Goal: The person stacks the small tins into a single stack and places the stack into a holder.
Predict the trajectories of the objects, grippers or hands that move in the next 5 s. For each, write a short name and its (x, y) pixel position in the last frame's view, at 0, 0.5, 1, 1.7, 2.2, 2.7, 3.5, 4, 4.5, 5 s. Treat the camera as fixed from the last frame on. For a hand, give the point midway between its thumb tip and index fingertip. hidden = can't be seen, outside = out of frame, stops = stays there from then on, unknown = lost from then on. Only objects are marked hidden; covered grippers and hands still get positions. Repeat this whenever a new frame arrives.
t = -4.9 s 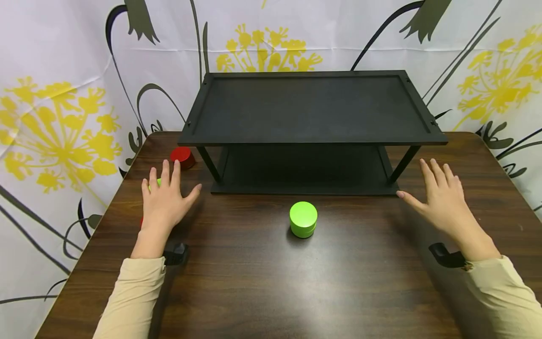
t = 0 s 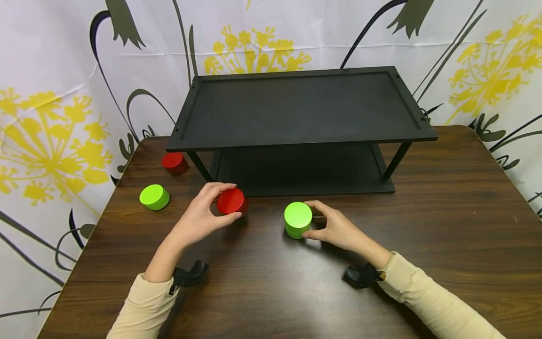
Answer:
small round red tin: (233, 202) (252, 201) (271, 200) (287, 205) (293, 207) (296, 208) stops
left hand: (228, 201) (246, 198) (263, 199) (279, 206) (285, 208) (287, 208) (285, 208) (264, 194) (215, 175) (177, 174)

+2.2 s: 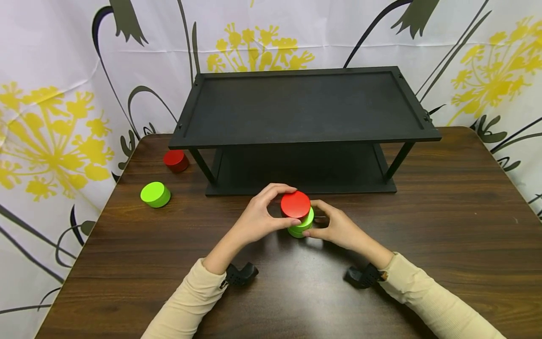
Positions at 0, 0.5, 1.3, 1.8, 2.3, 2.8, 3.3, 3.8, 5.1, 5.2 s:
left hand: (287, 207) (289, 207) (287, 207) (266, 193) (217, 173) (179, 172) (157, 178) (144, 182) (148, 190) (148, 190)

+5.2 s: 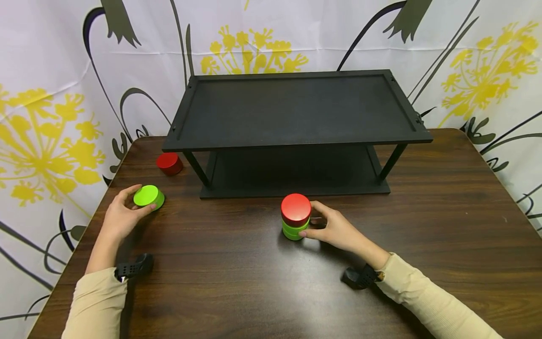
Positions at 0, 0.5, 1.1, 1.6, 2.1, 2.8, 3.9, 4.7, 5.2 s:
small round green tin: (149, 198) (148, 197) (145, 190) (136, 176) (137, 165) (145, 160) (232, 175) (281, 197) (290, 198)
left hand: (141, 193) (138, 194) (135, 186) (127, 173) (128, 162) (138, 158) (222, 176) (272, 198) (280, 198)

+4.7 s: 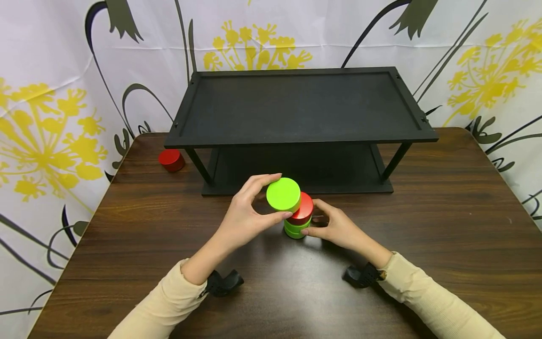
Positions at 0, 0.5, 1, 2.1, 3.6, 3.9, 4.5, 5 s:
small round green tin: (284, 196) (293, 197) (296, 198) stops
left hand: (275, 196) (282, 196) (286, 198) (286, 196) (199, 165) (167, 165) (149, 167) (153, 161)

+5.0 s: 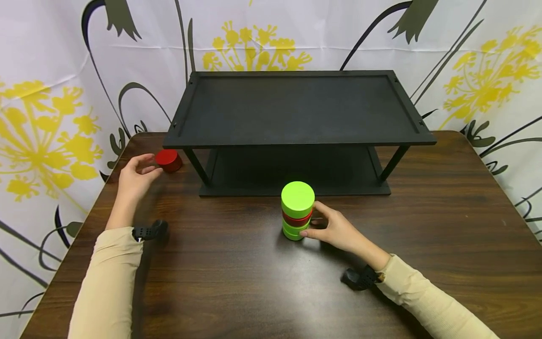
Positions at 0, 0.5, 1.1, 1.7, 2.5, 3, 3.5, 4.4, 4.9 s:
small round red tin: (169, 160) (169, 160) (169, 159) (168, 160) (153, 155) (142, 144) (128, 124) (133, 102) (173, 111)
left hand: (149, 161) (150, 160) (155, 159) (156, 159) (141, 153) (130, 142) (117, 123) (120, 101) (162, 109)

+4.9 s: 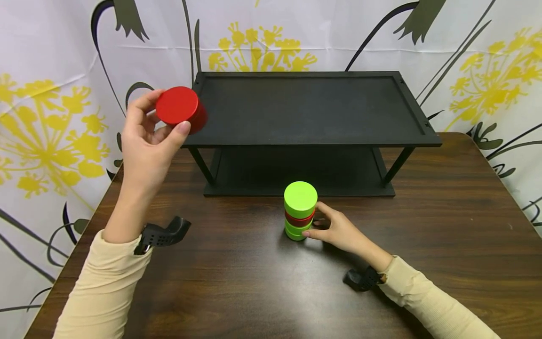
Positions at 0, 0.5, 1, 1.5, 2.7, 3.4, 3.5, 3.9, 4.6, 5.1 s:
small round red tin: (181, 109) (235, 138) (274, 168) (293, 182) (302, 187) stops
left hand: (169, 108) (221, 139) (260, 169) (280, 183) (288, 185) (277, 196) (278, 199) (284, 204) (284, 208) (284, 208)

